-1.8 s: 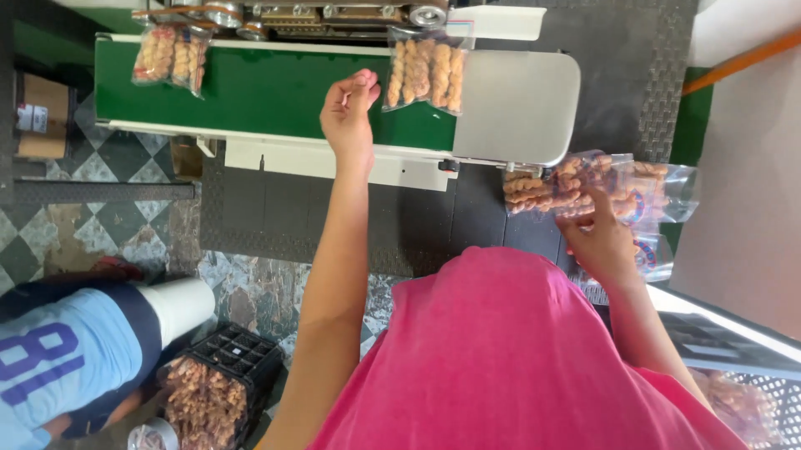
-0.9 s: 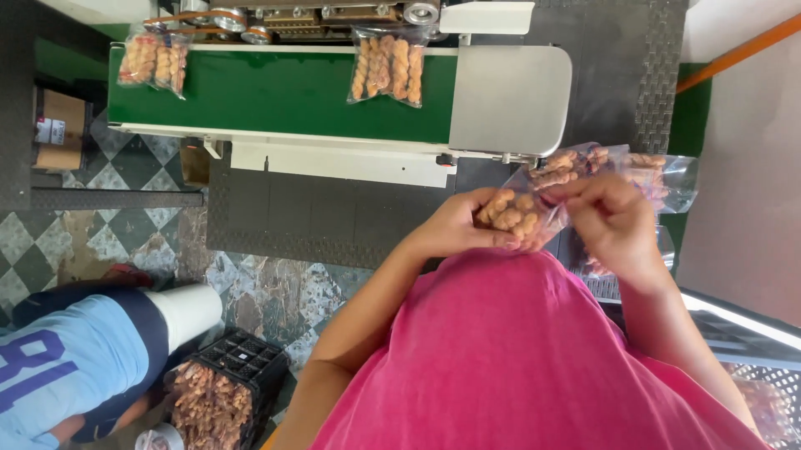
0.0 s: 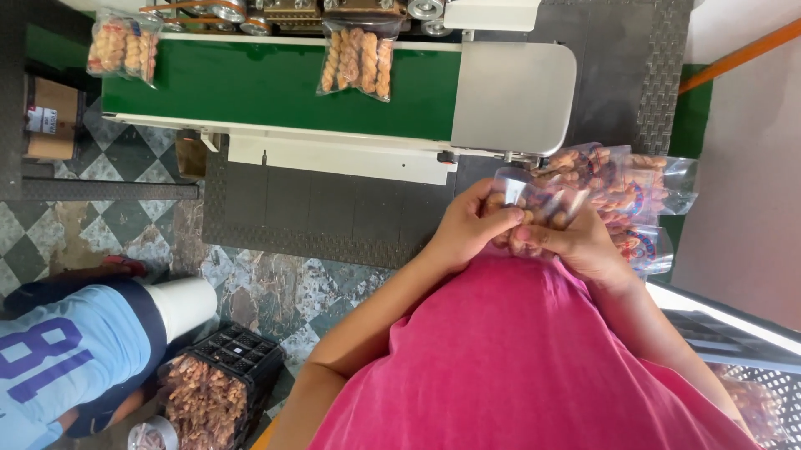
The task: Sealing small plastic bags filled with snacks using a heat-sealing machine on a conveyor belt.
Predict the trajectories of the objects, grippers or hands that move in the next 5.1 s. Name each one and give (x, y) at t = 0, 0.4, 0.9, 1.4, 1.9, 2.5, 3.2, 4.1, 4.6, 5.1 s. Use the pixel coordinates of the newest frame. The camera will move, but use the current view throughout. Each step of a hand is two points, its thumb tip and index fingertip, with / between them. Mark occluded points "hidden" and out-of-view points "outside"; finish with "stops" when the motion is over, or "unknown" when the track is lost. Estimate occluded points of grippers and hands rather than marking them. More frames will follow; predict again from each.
clear bag of twisted snacks: (531, 216) (512, 226) (520, 206) (508, 130) (495, 62) (463, 30) (426, 45) (381, 53) stops
clear bag of twisted snacks: (581, 166) (581, 166) (581, 166) (581, 166) (581, 166) (581, 166) (581, 166) (581, 166) (568, 181) (558, 211)
left hand: (520, 216)/(516, 193) (513, 191)/(507, 191) (508, 167)/(509, 178) (480, 107)/(479, 112) (454, 59)/(455, 61) (426, 29)/(423, 35) (400, 33)/(397, 39) (372, 120)/(357, 96) (459, 158)/(456, 151) (515, 232)/(515, 170)
right hand: (509, 236)/(522, 225) (512, 206)/(521, 199) (518, 183)/(529, 190) (545, 108)/(532, 116) (533, 36)/(527, 57) (509, 8)/(515, 30) (489, 11)/(495, 26) (573, 135)/(582, 127) (576, 189)/(591, 184) (563, 220)/(579, 224)

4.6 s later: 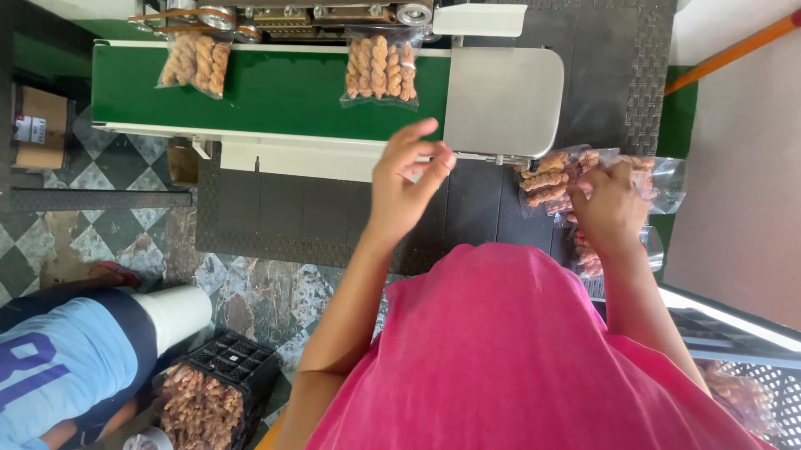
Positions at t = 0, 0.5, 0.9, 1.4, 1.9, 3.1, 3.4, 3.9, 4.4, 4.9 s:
clear bag of twisted snacks: (561, 181) (550, 211) (564, 198) (558, 209) (522, 217) (493, 47) (468, 22) (441, 30) (408, 67) (408, 67)
clear bag of twisted snacks: hidden (588, 161) (588, 161) (588, 161) (588, 161) (588, 161) (588, 161) (588, 161) (588, 161) (573, 181)
left hand: (452, 160)/(448, 153) (509, 233)/(508, 171) (537, 232)/(523, 199) (545, 227)/(527, 197) (510, 195)/(497, 200) (440, 51)/(444, 54) (421, 32)/(418, 39) (408, 33)/(402, 40) (346, 87)/(355, 89) (493, 192)/(498, 176)
right hand: (569, 189)/(584, 184) (557, 220)/(572, 223) (536, 219)/(535, 221) (539, 222)/(546, 227) (506, 200)/(514, 196) (518, 34)/(534, 58) (500, 17)/(512, 38) (489, 16)/(499, 29) (514, 62)/(524, 73) (581, 197)/(584, 194)

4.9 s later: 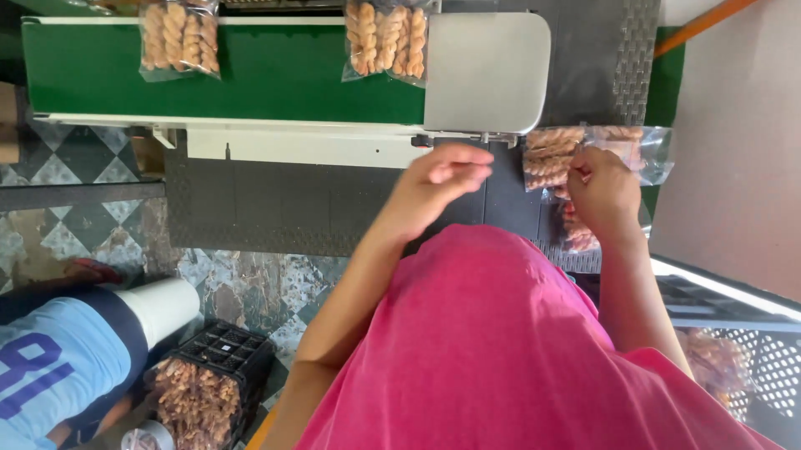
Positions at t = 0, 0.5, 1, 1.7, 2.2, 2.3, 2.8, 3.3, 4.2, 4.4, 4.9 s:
clear bag of twisted snacks: (563, 156) (479, 202) (507, 197) (516, 195) (504, 153) (511, 137) (480, 52) (432, 15) (379, 49) stops
clear bag of twisted snacks: (582, 230) (582, 230) (582, 230) (582, 230) (582, 230) (582, 230) (582, 230) (582, 230) (582, 230) (600, 226) (608, 245)
left hand: (482, 174)/(487, 156) (483, 238)/(481, 141) (498, 168)/(481, 182) (488, 160)/(480, 175) (458, 124)/(461, 127) (463, 114)/(457, 118) (425, 43)/(422, 49) outside/(385, 9) (339, 153)/(360, 166) (414, 150)/(424, 147) (511, 233)/(526, 172)
right hand: (572, 173)/(575, 169) (510, 226)/(493, 221) (508, 198)/(514, 185) (513, 173)/(521, 161) (536, 128)/(532, 131) (533, 115)/(533, 118) (506, 25)/(514, 51) outside/(491, 1) (629, 199)/(697, 171) (610, 224)/(624, 227) (597, 241)/(601, 266)

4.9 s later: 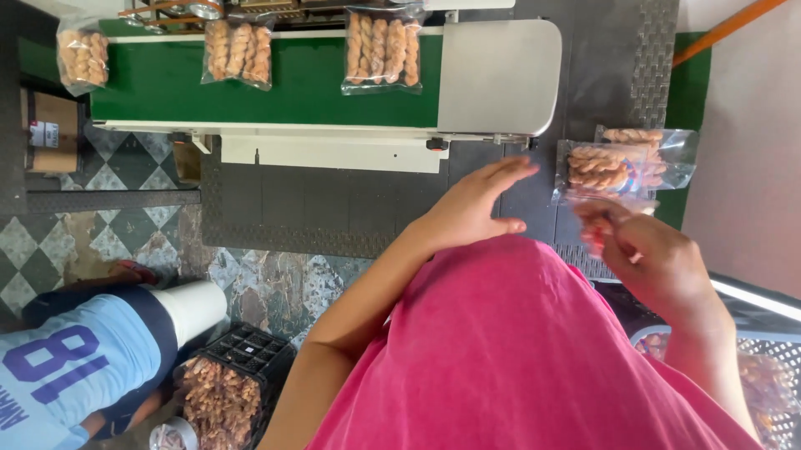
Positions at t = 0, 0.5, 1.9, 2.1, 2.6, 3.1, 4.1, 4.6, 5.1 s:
clear bag of twisted snacks: (606, 225) (550, 182) (552, 189) (547, 192) (546, 180) (510, 156) (487, 52) (481, 13) (451, 5)
left hand: (523, 229)/(538, 168) (541, 195)/(543, 168) (550, 217)/(543, 184) (544, 220)/(532, 185) (535, 188)/(530, 175) (483, 129)/(493, 150) (462, 53)/(457, 69) (448, 28)/(448, 34) (425, 13)/(424, 19)
right hand: (607, 235)/(613, 260) (553, 212)/(540, 179) (532, 197)/(543, 206) (527, 214)/(529, 194) (527, 197)/(534, 173) (517, 151)/(527, 155) (532, 48)/(531, 67) (527, 11)/(523, 24) outside/(519, 19)

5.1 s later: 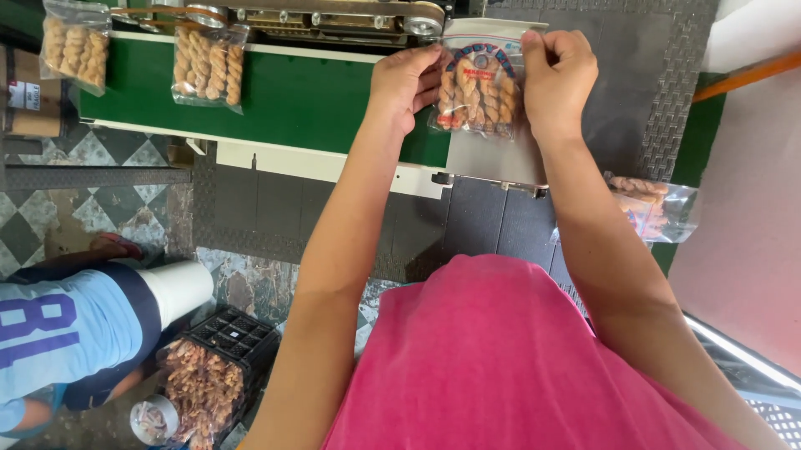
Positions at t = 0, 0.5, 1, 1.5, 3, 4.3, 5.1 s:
clear bag of twisted snacks: (477, 87) (450, 88) (426, 96) (280, 94) stops
clear bag of twisted snacks: (636, 216) (636, 216) (636, 216) (636, 216) (567, 252) (530, 280) (518, 232)
left hand: (443, 48)/(441, 51) (420, 42)/(418, 45) (400, 44)/(395, 49) (341, 97)/(346, 98) (518, 265)/(524, 214) (523, 257)/(510, 235) (495, 179)/(493, 190)
right hand: (532, 35)/(541, 67) (505, 28)/(511, 49) (492, 29)/(502, 43) (630, 144)/(664, 127) (580, 255)/(588, 272) (534, 260)/(535, 265) (557, 192)/(557, 197)

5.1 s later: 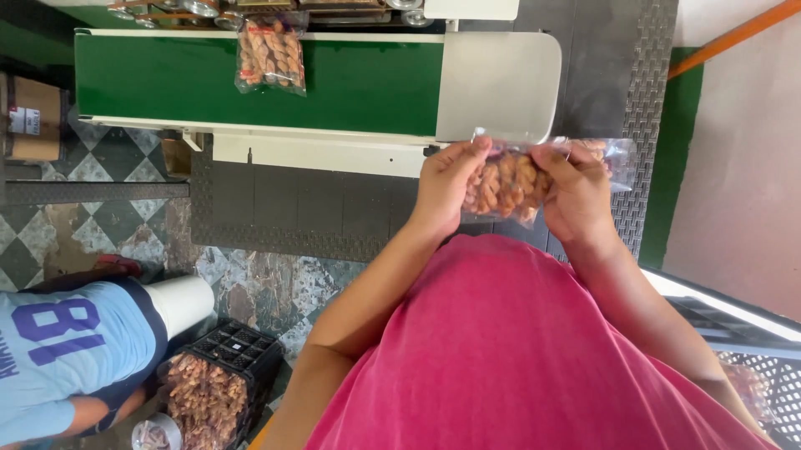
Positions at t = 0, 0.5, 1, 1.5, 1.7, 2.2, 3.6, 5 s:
clear bag of twisted snacks: (508, 183) (481, 92) (468, 51) (445, 43) (434, 45) (413, 54) (383, 56) (383, 56)
clear bag of twisted snacks: (606, 160) (606, 160) (606, 160) (606, 160) (606, 160) (606, 160) (550, 205) (511, 159)
left hand: (483, 142)/(482, 155) (449, 63)/(452, 67) (433, 23)/(436, 29) (409, 15)/(408, 22) (401, 18)/(399, 21) (359, 33)/(358, 33) (533, 230)/(524, 161) (485, 121)/(481, 129)
right hand: (544, 150)/(545, 155) (521, 57)/(519, 61) (512, 5)/(523, 31) outside/(492, 9) outside/(489, 9) outside/(496, 15) (601, 200)/(604, 212) (549, 130)/(552, 133)

